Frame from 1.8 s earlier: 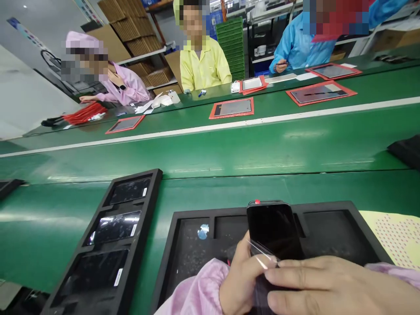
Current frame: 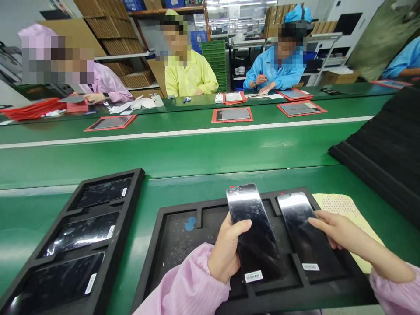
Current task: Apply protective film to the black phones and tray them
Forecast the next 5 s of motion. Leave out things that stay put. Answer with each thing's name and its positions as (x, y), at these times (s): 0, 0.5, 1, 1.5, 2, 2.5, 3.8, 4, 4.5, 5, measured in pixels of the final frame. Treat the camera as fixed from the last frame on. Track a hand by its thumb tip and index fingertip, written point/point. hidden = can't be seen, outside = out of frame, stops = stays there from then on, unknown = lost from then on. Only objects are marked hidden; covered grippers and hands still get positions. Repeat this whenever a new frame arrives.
black phone: (307, 234) (302, 249) stops
black phone: (255, 234) (267, 250) (259, 231) (261, 236) (259, 238) (291, 215) hidden hidden hidden (264, 274)
black phone: hidden hidden hidden hidden hidden (232, 213) (258, 229) (254, 232) (257, 234) (255, 223)
left hand: (254, 222)/(248, 212) (269, 245)/(263, 226) (263, 228)/(255, 220) (244, 213)/(245, 210) (249, 213)/(248, 209) (224, 196)/(226, 198) (262, 227)/(256, 216) (250, 209)/(250, 208) (246, 207)/(252, 210) (224, 196)/(223, 193)
right hand: (307, 215)/(314, 222) (258, 195)/(255, 198) (267, 266)/(258, 268) (256, 206)/(263, 210) (263, 190)/(266, 192) (280, 179)/(283, 178) (285, 238)/(266, 255) (272, 226)/(256, 239) (257, 201)/(266, 210) (257, 199)/(268, 209)

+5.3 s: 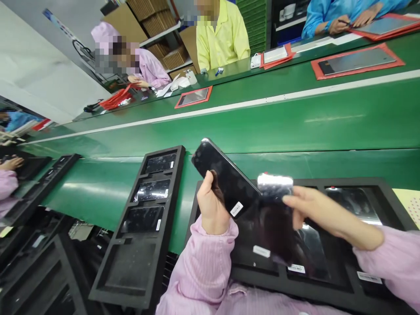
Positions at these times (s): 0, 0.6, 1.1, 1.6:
black phone: (276, 219) (250, 202) stops
black phone: (225, 179) (297, 230) (290, 211) (288, 213)
left hand: (209, 170)/(211, 171) (302, 230)/(300, 219) (293, 205)/(287, 202) (282, 193)/(283, 195)
right hand: (281, 199)/(294, 205) (303, 182)/(300, 186) (322, 241)/(296, 242) (295, 190)/(298, 196)

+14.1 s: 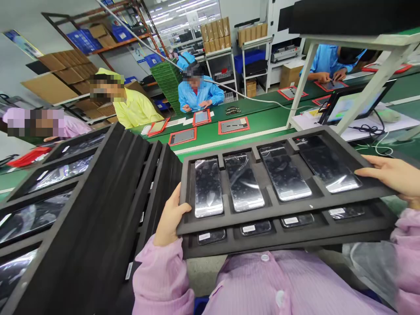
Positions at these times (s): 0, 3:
stack of black foam trays with phones: (279, 188) (263, 177)
left hand: (190, 206)/(190, 180) (189, 188)/(190, 171)

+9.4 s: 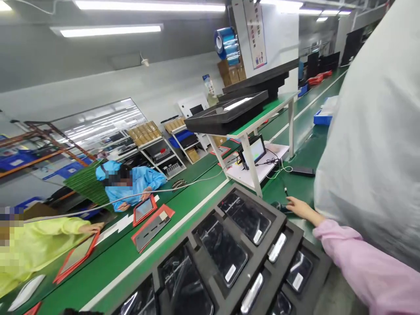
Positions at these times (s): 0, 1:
handheld barcode scanner: (282, 208) (282, 187)
right hand: (281, 202)/(282, 201) (277, 190)/(280, 194)

